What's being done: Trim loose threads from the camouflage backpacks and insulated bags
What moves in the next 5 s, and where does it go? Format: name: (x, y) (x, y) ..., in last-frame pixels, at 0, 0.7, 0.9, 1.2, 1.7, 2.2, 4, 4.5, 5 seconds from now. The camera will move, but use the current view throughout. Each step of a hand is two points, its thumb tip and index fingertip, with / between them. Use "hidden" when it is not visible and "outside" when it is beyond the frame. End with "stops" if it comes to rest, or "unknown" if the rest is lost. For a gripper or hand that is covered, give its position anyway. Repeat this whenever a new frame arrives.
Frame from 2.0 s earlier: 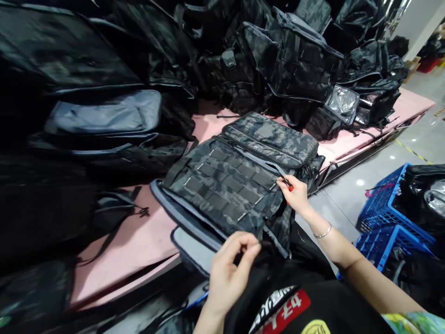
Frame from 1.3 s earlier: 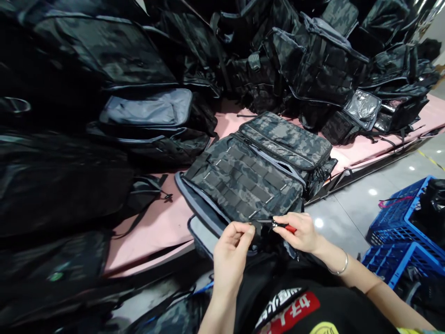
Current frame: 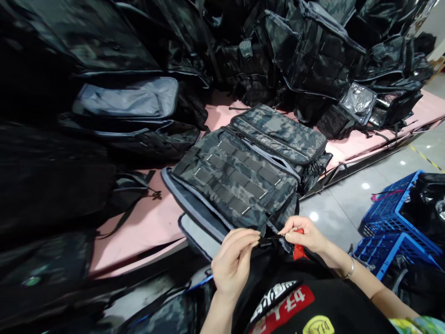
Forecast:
camouflage backpack: (243, 174) (244, 175) (243, 174) (243, 173) (244, 172) (243, 172) (247, 171) (249, 163) (226, 163)
red-handled thread snips: (295, 243) (284, 214) (286, 217) (288, 219) (287, 218) (286, 220) (339, 155) (343, 167) (300, 207)
left hand: (252, 242)/(258, 244) (261, 242)/(265, 242) (263, 242)/(265, 243) (263, 242)/(265, 242) (267, 233)/(267, 236) (269, 235)/(271, 236) unknown
right hand: (285, 239)/(282, 239) (282, 219)/(282, 212) (284, 221)/(284, 215) (287, 223)/(286, 217) (285, 223)/(284, 216) (286, 224)/(286, 219) (334, 155)/(333, 155) (338, 167)/(338, 171) (293, 208)/(295, 208)

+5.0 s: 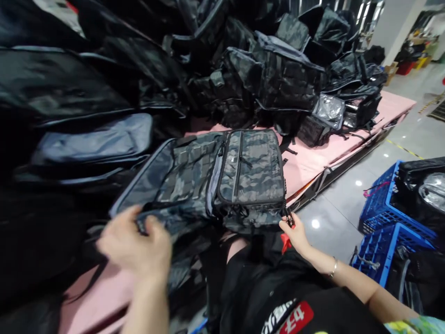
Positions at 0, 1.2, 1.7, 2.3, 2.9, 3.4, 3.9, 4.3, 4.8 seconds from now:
camouflage backpack: (205, 190) (196, 196) (196, 195) (196, 193) (198, 193) (203, 202) (211, 203) (214, 199) (219, 193)
red-handled thread snips: (289, 219) (274, 246) (272, 249) (280, 233) (290, 221) (292, 221) (275, 247) (290, 225) (280, 217)
left hand: (162, 215)/(154, 214) (250, 243)/(251, 245) (250, 244)/(251, 246) (254, 236)/(263, 251) (263, 238)/(268, 248) (256, 252)/(258, 265) (209, 265)/(217, 259) (134, 243)/(139, 240) (179, 227)/(186, 227)
right hand: (281, 222)/(284, 221) (269, 237)/(266, 251) (267, 236)/(262, 252) (282, 230)/(275, 241) (281, 225)/(282, 218) (283, 223)/(283, 217) (270, 252)/(264, 245) (287, 226)/(284, 218) (271, 219)/(273, 210)

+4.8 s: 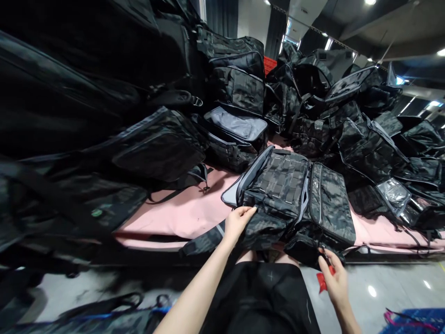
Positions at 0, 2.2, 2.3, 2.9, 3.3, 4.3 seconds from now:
camouflage backpack: (292, 204) (286, 202) (284, 204) (285, 210) (282, 210) (283, 206)
red-handled thread snips: (328, 263) (339, 272) (333, 283) (324, 308) (322, 313) (334, 278)
left hand: (255, 210)/(253, 212) (260, 280)/(258, 279) (263, 278)/(260, 277) (297, 228)/(297, 221) (292, 229)/(289, 222) (269, 260)/(273, 247)
right hand: (322, 258)/(322, 251) (340, 272)/(333, 267) (333, 281)/(328, 278) (324, 311)/(321, 307) (322, 313)/(318, 310) (330, 273)/(326, 270)

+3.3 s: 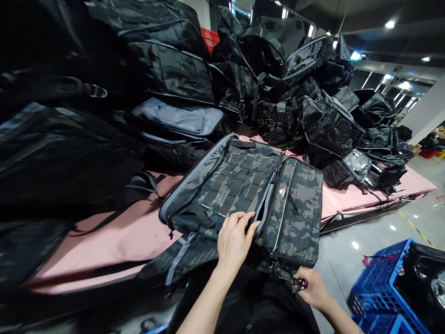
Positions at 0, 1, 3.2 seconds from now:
camouflage backpack: (247, 204) (242, 201) (264, 182)
red-handled thread snips: (300, 285) (303, 254) (297, 262)
left hand: (256, 222)/(253, 215) (230, 261)/(232, 247) (192, 302)/(200, 282)
right hand: (301, 285)/(297, 284) (299, 251)/(296, 250) (292, 247)/(292, 250)

